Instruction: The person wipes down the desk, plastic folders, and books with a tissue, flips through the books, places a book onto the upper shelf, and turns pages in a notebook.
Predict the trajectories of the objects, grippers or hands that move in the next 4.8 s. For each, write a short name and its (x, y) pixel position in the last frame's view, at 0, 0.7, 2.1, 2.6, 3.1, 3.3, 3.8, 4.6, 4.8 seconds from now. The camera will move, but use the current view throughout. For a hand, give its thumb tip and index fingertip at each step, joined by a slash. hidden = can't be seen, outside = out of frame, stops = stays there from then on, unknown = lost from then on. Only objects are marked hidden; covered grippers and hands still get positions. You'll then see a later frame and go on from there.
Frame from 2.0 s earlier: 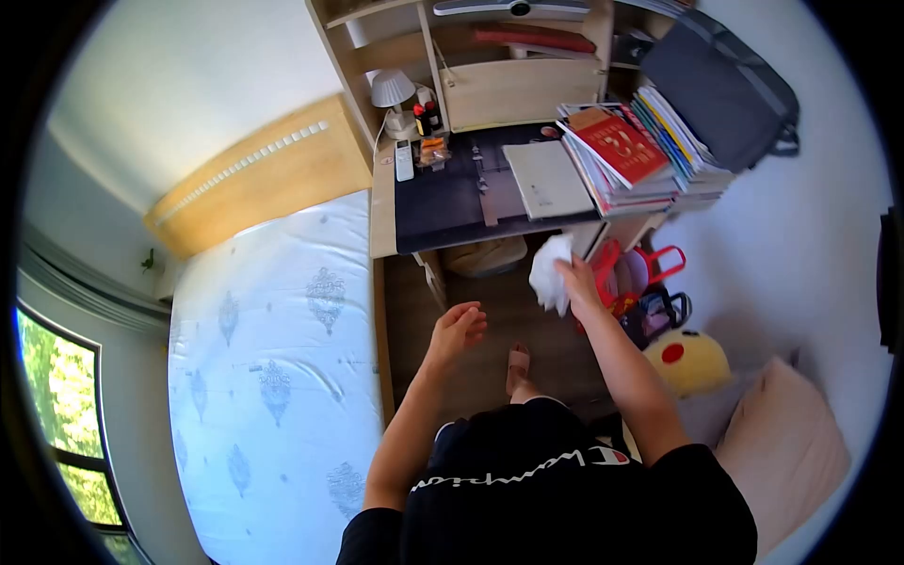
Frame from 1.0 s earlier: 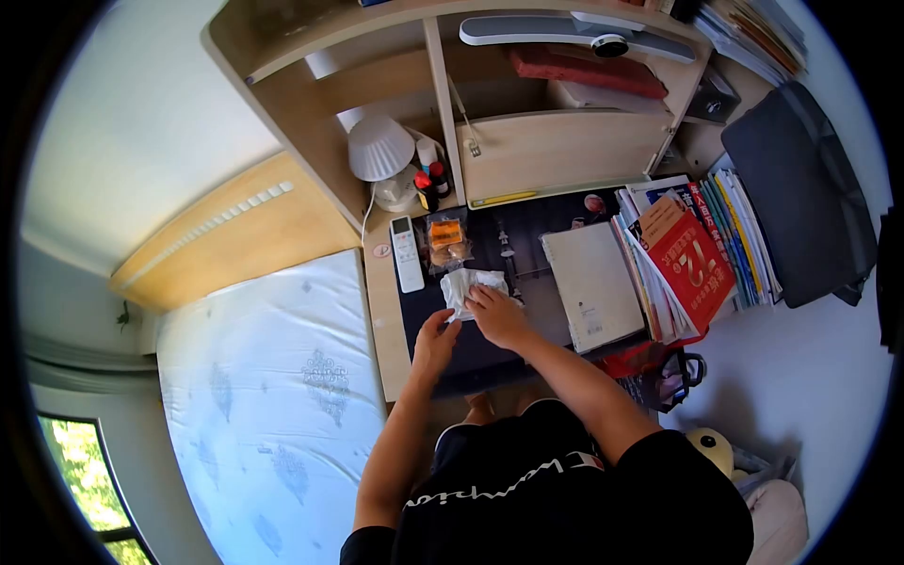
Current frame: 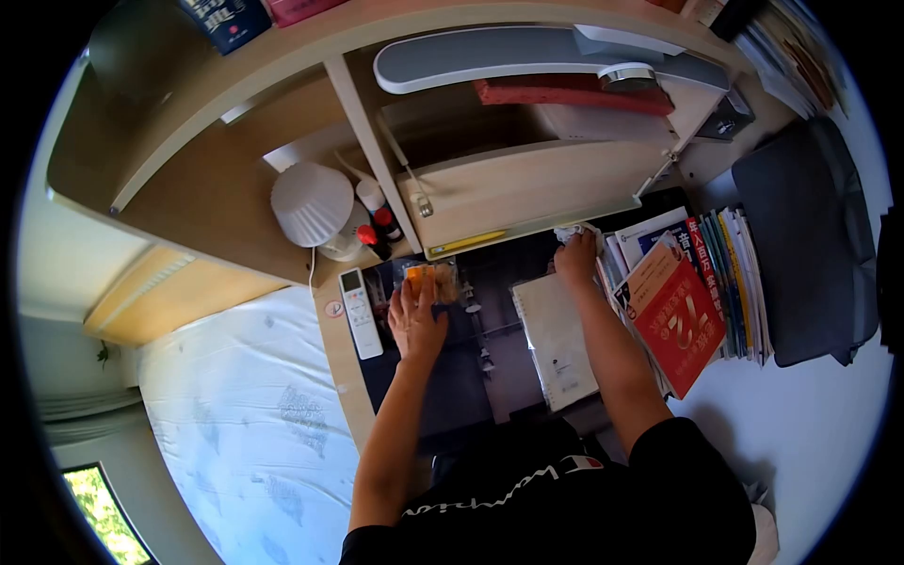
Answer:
white tissue: (575, 233) (520, 251) (586, 232) (600, 235) (638, 219) (644, 216) (682, 203) (686, 201) (674, 203)
clear packet of orange snacks: (429, 282) (440, 299) (486, 336) hidden hidden hidden hidden hidden hidden
left hand: (446, 311)/(431, 269) (431, 315)/(433, 295) (599, 225)/(592, 221) (599, 248)/(601, 234) (623, 233)/(623, 229) (629, 227)/(628, 222) (669, 210)/(670, 204) (685, 213)/(685, 212) (668, 214)/(664, 212)
right hand: (563, 245)/(576, 234) (512, 262)/(525, 247) (678, 258)/(674, 240) (670, 275)/(675, 252) (661, 260)/(667, 237) (667, 244)/(677, 220) stops

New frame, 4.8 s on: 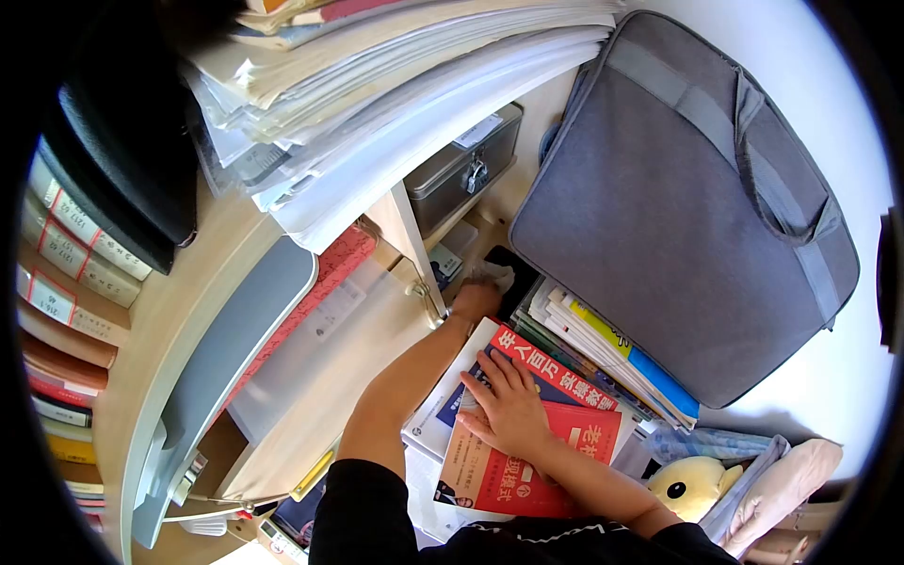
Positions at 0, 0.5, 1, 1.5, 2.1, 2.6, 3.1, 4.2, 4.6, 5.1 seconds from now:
white tissue: (493, 274) (484, 259) (482, 291) (512, 271) hidden hidden hidden (483, 316) (431, 405) (442, 384)
left hand: (492, 295)/(488, 292) (482, 276)/(480, 271) (479, 316)/(478, 308) (502, 292)/(511, 283) (527, 239)/(526, 223) (490, 219)/(485, 207) (510, 242)/(508, 230) (448, 322)/(463, 305) (394, 396)/(396, 373) (380, 415)/(372, 381)

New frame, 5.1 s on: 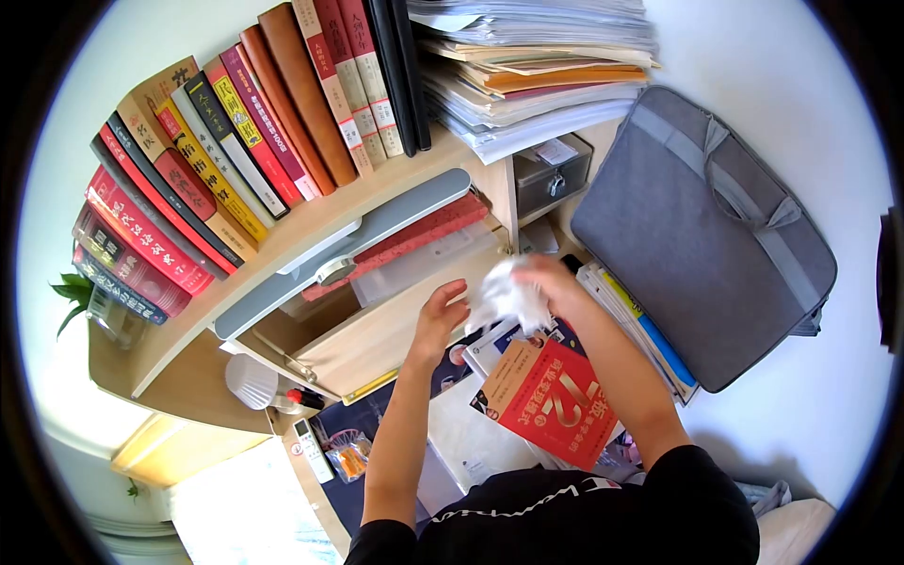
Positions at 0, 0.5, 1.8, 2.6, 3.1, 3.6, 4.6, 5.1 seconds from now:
white tissue: (508, 297) (520, 276) (444, 289) (430, 273) (438, 287) (446, 299) (401, 348) (360, 422)
clear packet of orange snacks: (350, 456) (350, 456) hidden hidden hidden hidden (335, 466) (343, 477)
left hand: (463, 303)/(465, 282) (448, 364)/(453, 358) (363, 339)/(371, 330) (372, 269)/(386, 264) (369, 267)/(391, 265) (324, 327)/(346, 324) (350, 459)/(362, 454) (349, 428)/(347, 423)
right hand: (514, 271)/(510, 262) (525, 252)/(525, 245) (437, 270)/(443, 263) (431, 273)/(427, 265) (393, 313)/(394, 305) (429, 293)/(439, 282) (380, 360)/(375, 354) (380, 421)/(379, 400)

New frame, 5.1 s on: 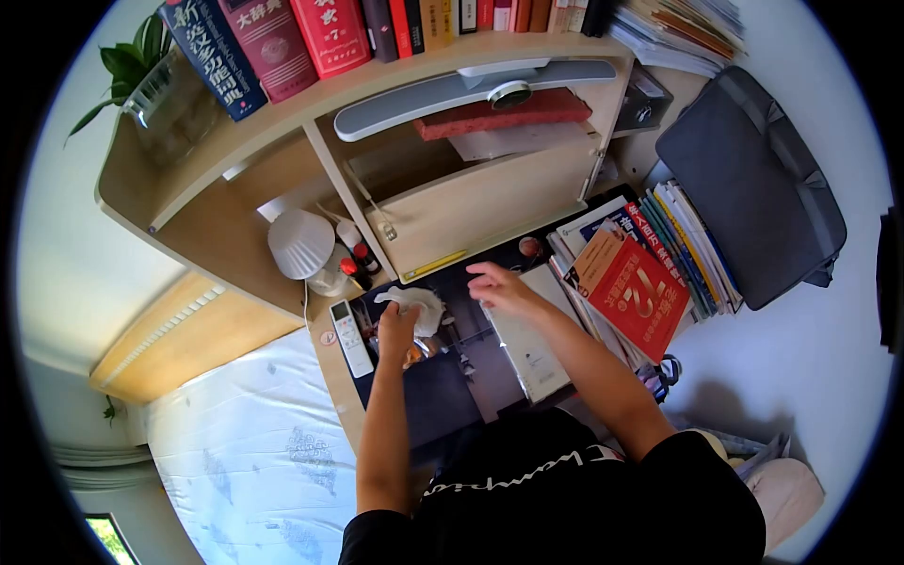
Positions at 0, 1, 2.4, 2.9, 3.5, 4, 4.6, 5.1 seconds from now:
translucent plastic folder: (516, 143) (499, 140) (458, 332) (481, 356) (480, 364) (528, 351) (543, 330) (539, 329)
left hand: (416, 304)/(408, 301) (490, 144)/(479, 140) (375, 324)/(407, 319) (466, 394)/(472, 385) (459, 397)/(467, 388) (504, 377)/(508, 368) (533, 344)/(523, 344) (530, 333)/(510, 314)
right hand: (471, 288)/(467, 267) (538, 93)/(533, 98) (525, 324)/(525, 330) (537, 354)/(550, 369) (550, 371)/(542, 368) (577, 373)/(580, 360) (563, 393)/(570, 366) (558, 348)/(557, 336)

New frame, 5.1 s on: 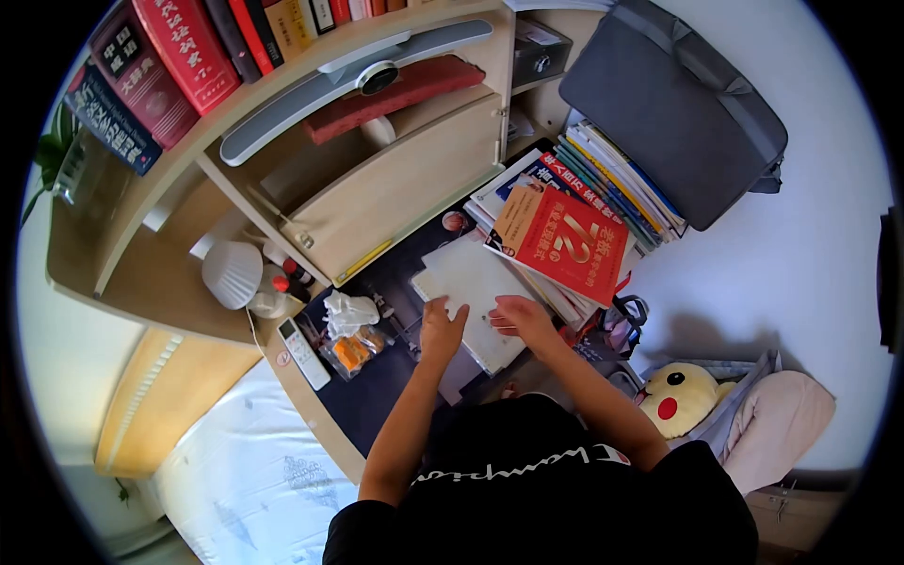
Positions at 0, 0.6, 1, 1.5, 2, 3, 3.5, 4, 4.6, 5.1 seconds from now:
white tissue: (349, 312) (349, 312) (349, 312) (346, 300) (428, 306) (584, 273) (554, 227) (540, 207) (507, 222) (584, 208)
translucent plastic folder: (477, 299) (502, 311) stops
left hand: (466, 306)/(443, 291) (453, 307)/(427, 295) (415, 302)/(396, 287) (345, 310)/(339, 305) (389, 286)/(405, 289) (360, 338)/(342, 330) (493, 246)/(490, 246) (482, 237)/(488, 239) (486, 247)/(494, 249) (490, 246)/(495, 249)
right hand: (496, 314)/(495, 302) (533, 256)/(518, 263) (500, 286)/(490, 288) (502, 352)/(490, 316) (442, 291)/(429, 289) (574, 234)/(572, 232) (584, 241)/(586, 234) (533, 237)/(536, 205) (510, 255)/(505, 227) (581, 225)/(591, 201)

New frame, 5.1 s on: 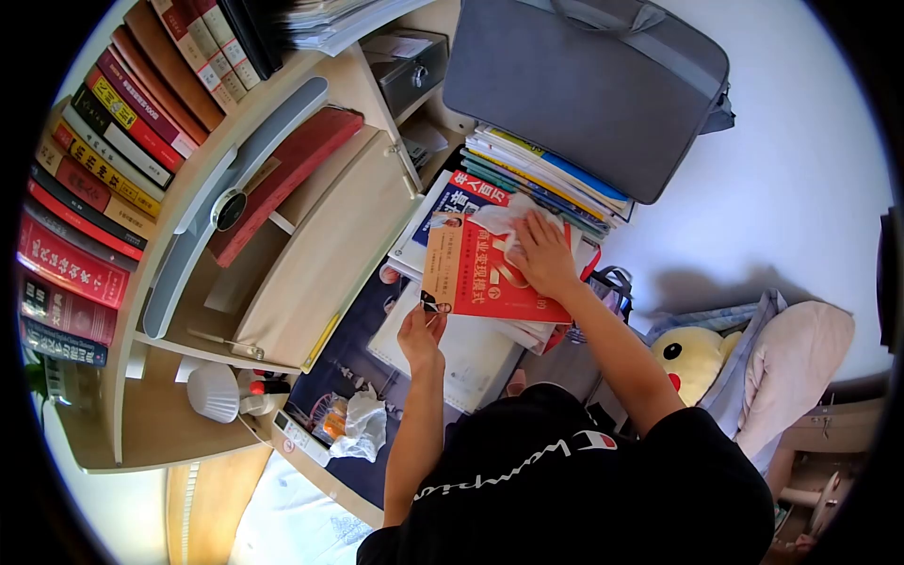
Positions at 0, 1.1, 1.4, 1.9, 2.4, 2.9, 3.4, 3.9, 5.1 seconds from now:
white tissue: (511, 222) (533, 296) (463, 304) (484, 243) (493, 215) (475, 192) (461, 271) (510, 229) (496, 252)
red book with 72 on the cover: (497, 268) (509, 293) (482, 289) (470, 290) (462, 287) (442, 305) (477, 306) (468, 313) (453, 313)
left hand: (420, 301)/(428, 301) (436, 320)/(438, 313) (423, 335)/(422, 326) (442, 349)/(433, 335) (432, 349)/(427, 335) (418, 358)/(412, 336) (447, 362)/(441, 347) (430, 366)/(426, 349) (449, 366)/(432, 329)
right hand: (507, 247)/(513, 215) (547, 324)/(545, 297) (475, 347)/(463, 324) (464, 278)/(464, 253) (479, 227)/(483, 200) (456, 212)/(477, 180) (432, 309)/(422, 286) (486, 256)/(492, 224) (474, 226)/(462, 229)

